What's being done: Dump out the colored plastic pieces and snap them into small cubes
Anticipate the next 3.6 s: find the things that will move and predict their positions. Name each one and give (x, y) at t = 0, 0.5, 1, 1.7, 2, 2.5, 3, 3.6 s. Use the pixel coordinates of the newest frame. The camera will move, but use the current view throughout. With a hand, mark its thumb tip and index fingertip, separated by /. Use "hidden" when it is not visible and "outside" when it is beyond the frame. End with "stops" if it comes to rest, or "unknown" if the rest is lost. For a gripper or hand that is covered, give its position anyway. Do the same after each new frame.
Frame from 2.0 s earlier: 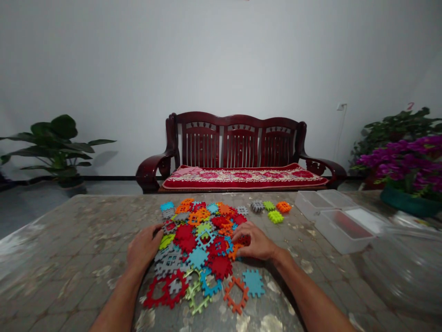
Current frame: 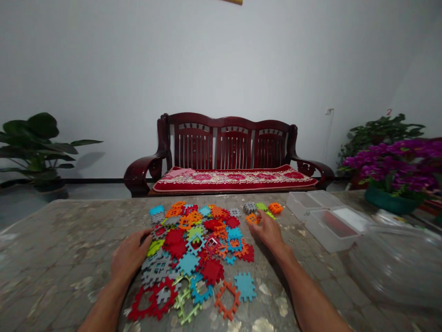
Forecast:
orange plastic frame piece: (253, 219) (277, 207) stops
orange plastic window piece: (242, 249) (242, 249) (242, 249) (245, 239) (250, 234) (255, 234) (285, 228) (281, 219)
right hand: (254, 223)/(255, 210) (280, 207)/(284, 199) (266, 215)/(264, 214) (246, 243)/(242, 242) (257, 230)/(252, 224) (259, 241)/(258, 233) (288, 233)/(288, 233) (283, 222)/(283, 221)

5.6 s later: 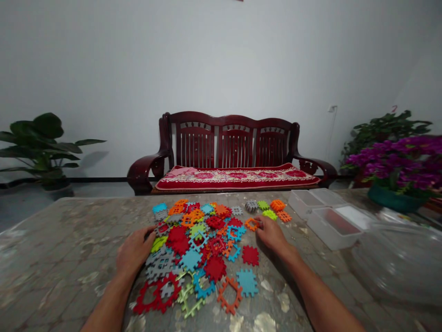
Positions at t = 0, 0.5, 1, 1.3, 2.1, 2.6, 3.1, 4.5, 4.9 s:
orange plastic frame piece: (252, 224) (252, 223) (279, 204) stops
solid orange plastic tile: (220, 208) (220, 208) (220, 208) (220, 208) (220, 208) (220, 208) (223, 208) (286, 215) (285, 216)
right hand: (260, 229)/(252, 220) (254, 227)/(255, 216) (282, 205)/(288, 198) (279, 204)/(286, 197) (271, 208)/(280, 198) (227, 210)/(230, 199) (222, 215)/(225, 199) (284, 217)/(291, 209) (283, 218)/(289, 209)

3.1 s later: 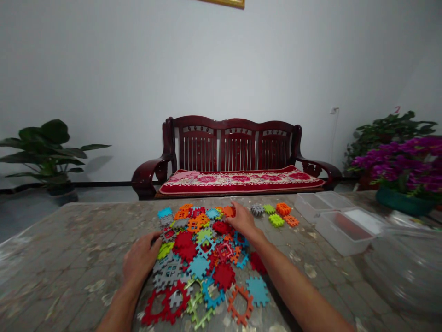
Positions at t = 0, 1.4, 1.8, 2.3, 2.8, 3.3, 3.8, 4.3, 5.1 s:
solid orange plastic tile: (229, 212) (292, 219) stops
orange plastic frame piece: hidden hidden hidden hidden hidden hidden (230, 214) (244, 230) (240, 233)
right hand: (228, 219)/(231, 203) (291, 221)/(298, 213) (289, 222)/(296, 213) (291, 224)/(296, 216) (242, 242)/(237, 226) (235, 219)/(232, 213) (231, 222)/(227, 211) (254, 236)/(244, 231) (244, 241)/(241, 225)

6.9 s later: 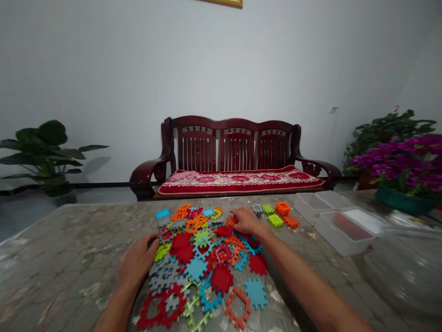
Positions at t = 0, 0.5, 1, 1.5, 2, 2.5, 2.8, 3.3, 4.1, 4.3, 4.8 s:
solid orange plastic tile: (231, 221) (288, 214) (291, 220) stops
orange plastic frame piece: hidden (217, 211) (217, 211) (217, 211) (217, 211) (225, 211) (230, 211) (259, 232) (266, 221) (284, 208) (282, 207)
right hand: (236, 226)/(230, 213) (281, 216)/(284, 209) (288, 222)/(296, 215) (289, 222)/(295, 214) (234, 216)/(225, 207) unknown

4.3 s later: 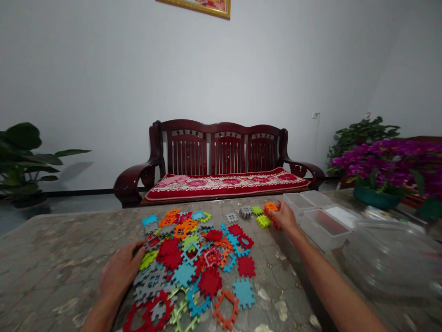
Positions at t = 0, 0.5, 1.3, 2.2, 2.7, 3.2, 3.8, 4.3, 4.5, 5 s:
orange plastic lattice piece: (189, 225) (189, 225) (189, 225) (254, 234) (262, 239) (264, 236) (273, 206) stops
right hand: (269, 212)/(275, 202) (272, 209)/(276, 201) (193, 231)/(188, 226) (255, 230)/(249, 224) (265, 246)/(263, 230) (268, 241)/(267, 225) (276, 208)/(281, 198) (273, 206)/(277, 199) (268, 214)/(267, 208) (258, 236)/(252, 234)

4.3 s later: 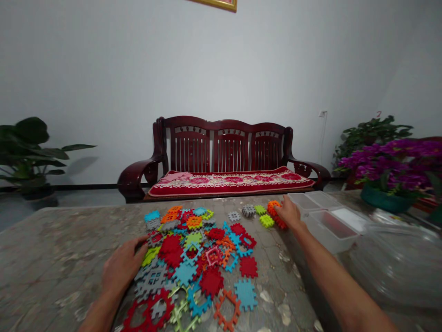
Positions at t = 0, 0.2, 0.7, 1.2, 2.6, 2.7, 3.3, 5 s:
left hand: (145, 243)/(147, 239) (144, 242)/(147, 238) (146, 242)/(149, 237) (146, 241)/(150, 237) (142, 241)/(148, 236) (136, 242)/(143, 235) (124, 256)/(134, 241) unknown
right hand: (277, 206)/(281, 198) (272, 214)/(271, 207) (261, 236)/(255, 233) (265, 243)/(257, 226) (265, 243)/(258, 233) (264, 242)/(258, 234) (262, 240)/(258, 236) (262, 240)/(255, 237)

